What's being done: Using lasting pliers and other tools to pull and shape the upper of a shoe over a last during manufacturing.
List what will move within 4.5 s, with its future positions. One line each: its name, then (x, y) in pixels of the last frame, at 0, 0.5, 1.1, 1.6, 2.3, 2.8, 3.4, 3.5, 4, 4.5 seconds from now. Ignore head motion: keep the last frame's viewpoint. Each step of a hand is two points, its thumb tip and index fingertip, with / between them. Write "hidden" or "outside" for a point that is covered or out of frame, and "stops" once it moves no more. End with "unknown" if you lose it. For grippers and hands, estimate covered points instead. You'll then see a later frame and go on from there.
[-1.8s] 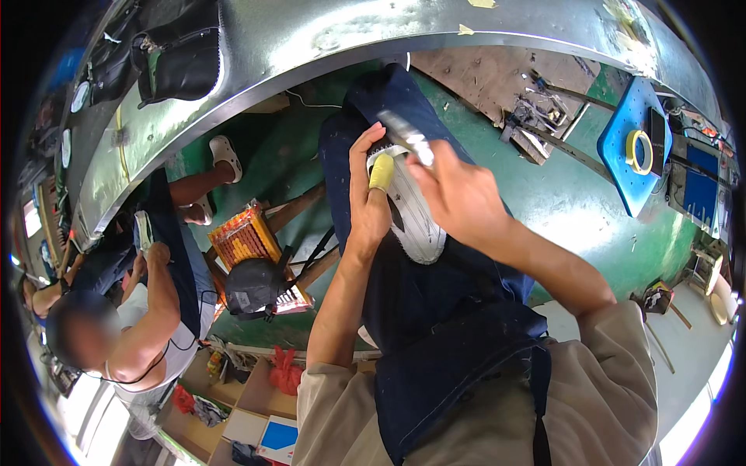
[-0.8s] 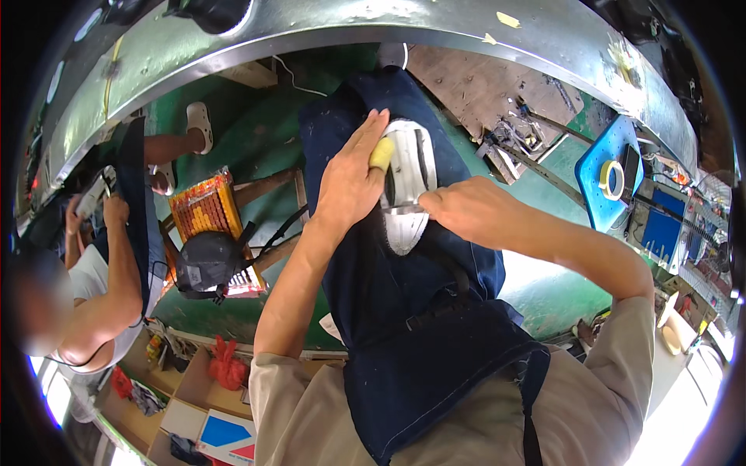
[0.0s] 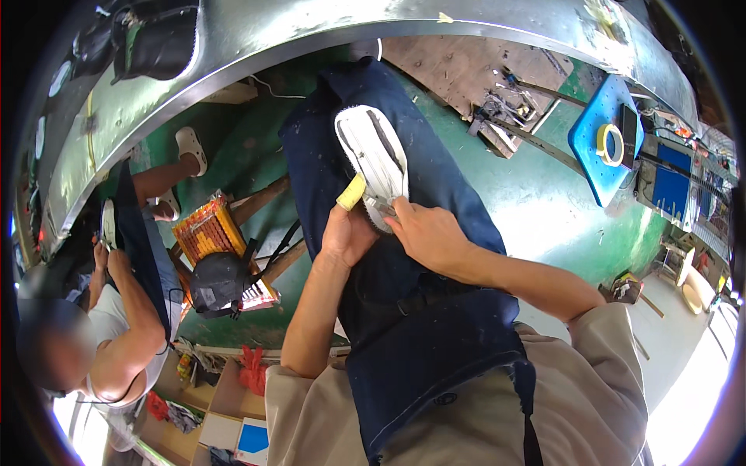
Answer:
metal lasting pliers: (388, 212) (401, 214) (437, 193) (400, 166) (378, 169) (352, 149) (422, 120) (421, 119) (415, 130) (413, 175)
black ankle boot on last: (373, 163) (372, 168) (373, 170) (384, 181) (370, 183) (374, 185) (361, 231) (371, 227) (336, 174) (375, 150)
left hand: (353, 178)/(383, 169) (377, 184)/(387, 180) (383, 206)/(357, 186) (343, 194)/(337, 145) (349, 174)/(323, 137) (361, 178)/(327, 140) (355, 246)/(342, 188) (338, 279)/(330, 229) (297, 128)/(323, 123) (321, 127)/(371, 111)
right hand: (387, 224)/(403, 216) (414, 230)/(427, 212) (439, 223)/(455, 225) (400, 165)/(417, 172) (378, 183)/(399, 175) (363, 164)/(377, 149) (414, 135)/(428, 135) (412, 133)/(426, 133) (410, 143)/(409, 140) (421, 189)/(417, 189)

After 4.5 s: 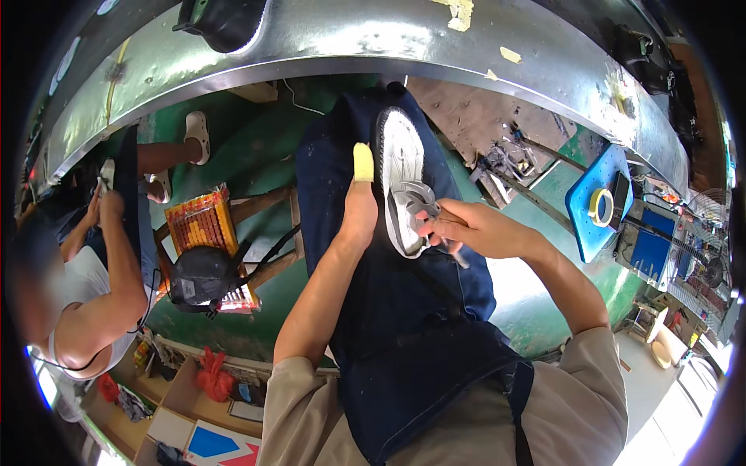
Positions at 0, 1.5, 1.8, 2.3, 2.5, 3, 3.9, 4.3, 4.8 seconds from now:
metal lasting pliers: (429, 211) (428, 166) (396, 174) (408, 225) (418, 231) (394, 207) (416, 181) (401, 193) (398, 159)
left hand: (356, 147)/(400, 144) (393, 185)/(364, 159) (388, 194)/(358, 166) (374, 197)/(353, 157) (379, 203)/(346, 160) (409, 228)/(346, 163) (366, 165)/(366, 140) (358, 158)/(365, 150) (414, 187)/(383, 152)
right hand: (435, 225)/(429, 225) (427, 177)/(434, 169) (405, 181)/(417, 167) (416, 238)/(434, 226) (420, 226)/(431, 252) (415, 223)/(415, 205) (428, 179)/(419, 191) (411, 192)/(415, 209) (421, 172)/(430, 161)

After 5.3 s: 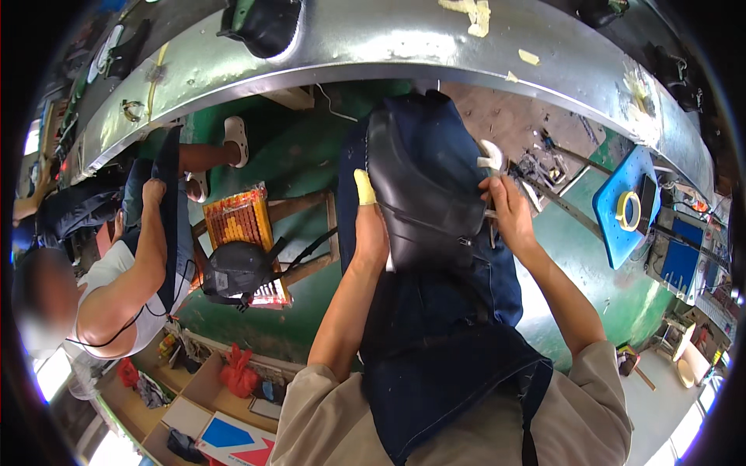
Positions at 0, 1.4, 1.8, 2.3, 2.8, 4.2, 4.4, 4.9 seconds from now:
metal lasting pliers: (492, 172) (532, 62) (532, 62) (511, 51) (468, 145) (443, 192) (431, 194) (442, 176)
black ankle boot on last: (422, 198) outside outside outside hidden hidden hidden hidden
black ankle boot on last: (262, 26) (262, 26) (262, 26) (311, 134) (415, 203) stops
left hand: (361, 176)/(407, 168) (345, 146)/(353, 130) (275, 73)/(229, 63) (245, 150)/(242, 132) (394, 167)/(390, 131) (405, 180)/(401, 146) (395, 173)/(397, 140) (385, 187)/(385, 125)
right hand: (496, 178)/(485, 188) outside/(567, 12) (550, 0)/(561, 6) (518, 68)/(522, 46) (457, 159)/(454, 156) (433, 203)/(441, 211) (422, 201)/(423, 203) (430, 180)/(441, 201)

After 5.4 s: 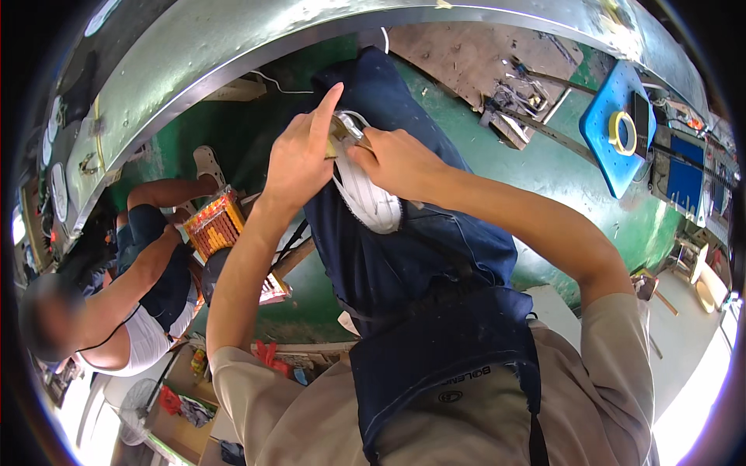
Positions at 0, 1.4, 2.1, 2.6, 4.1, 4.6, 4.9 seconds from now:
metal lasting pliers: (357, 139) (349, 133) (387, 146) (357, 153) outside stops
black ankle boot on last: (367, 181) (361, 183) (369, 172) (363, 175) (352, 195) (339, 188) (353, 191)
left hand: (324, 146)/(341, 86) (329, 140)/(309, 91) (300, 124)/(302, 95) (291, 117)/(297, 92) (390, 208)/(332, 172) (355, 202)/(322, 179) (290, 229)/(330, 189)
right hand: (352, 151)/(371, 157) (357, 139)/(361, 151) (381, 154)/(403, 169) (364, 171)/(383, 163) (376, 136)/(349, 156) (345, 128)/(335, 149) (348, 129)/(332, 155)

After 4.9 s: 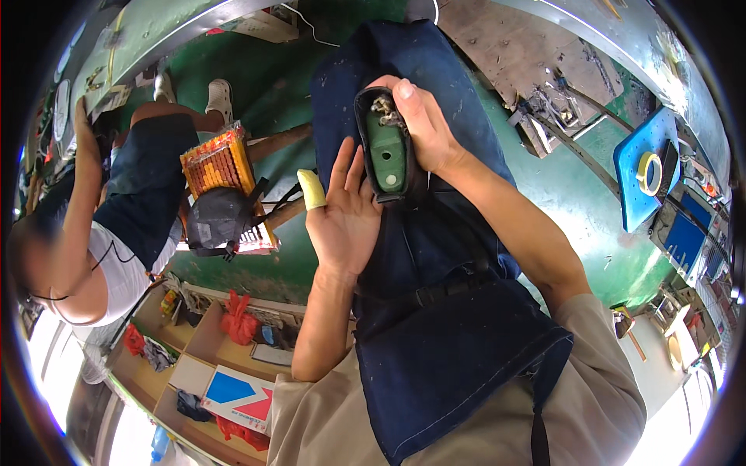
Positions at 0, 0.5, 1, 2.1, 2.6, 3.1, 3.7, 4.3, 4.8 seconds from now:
metal lasting pliers: (611, 8) (611, 8) (611, 8) (514, 44) (461, 101) (448, 104) (460, 96) (452, 120) (426, 140)
black ankle boot on last: (390, 146) (394, 145) (455, 143) (426, 104) (432, 98) (422, 106) (412, 106) (408, 104) (395, 106)
left hand: (303, 173)/(355, 141) (442, 189)/(347, 119) (446, 172)/(419, 94) (387, 109)/(382, 101) (394, 102)/(386, 67) (401, 101)/(391, 72) (411, 105)/(379, 85) (408, 93)/(390, 80) (394, 103)/(380, 84)
right hand: (401, 79)/(370, 104) (422, 68)/(396, 76) (463, 80)/(446, 64) (508, 60)/(491, 69) (458, 121)/(478, 126) (443, 129)/(465, 123) (439, 117)/(452, 137) (453, 151)/(480, 152) (432, 171)/(454, 155)

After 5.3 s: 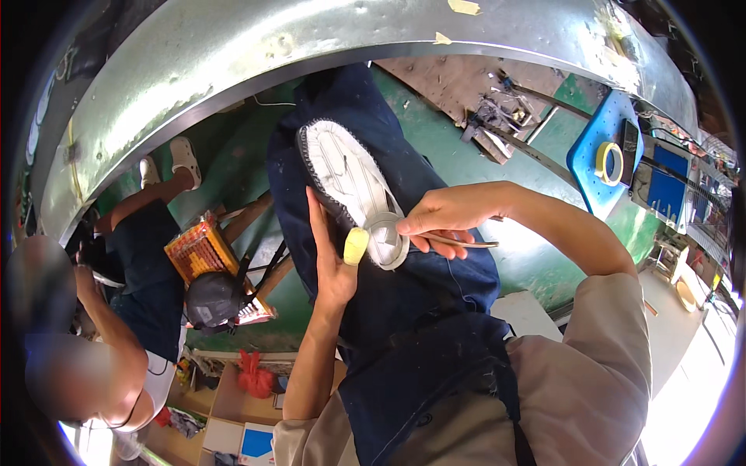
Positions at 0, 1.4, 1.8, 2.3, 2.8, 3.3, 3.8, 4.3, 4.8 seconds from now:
metal lasting pliers: (410, 228) (383, 187) (395, 162) (363, 144) (429, 152) (430, 148) (413, 161) (355, 214) (380, 220)
black ankle boot on last: (352, 192) (364, 192) (362, 190) (356, 189) (335, 193) (330, 196) (345, 194) (345, 202) (351, 190)
left hand: (362, 228)/(313, 182) (329, 176)/(332, 145) (362, 177)/(319, 144) (357, 178)/(315, 150) (317, 169)/(299, 157) (274, 173)/(327, 159) (327, 174)/(289, 140) (324, 195)/(305, 149) (331, 216)/(330, 192)
right hand: (395, 228)/(431, 251) (383, 195)/(399, 202) (390, 186)/(402, 180) (371, 165)/(393, 152) (423, 156)/(422, 164) (425, 154)/(423, 161) (403, 179)/(401, 166) (381, 216)/(376, 201) (400, 232)/(407, 224)

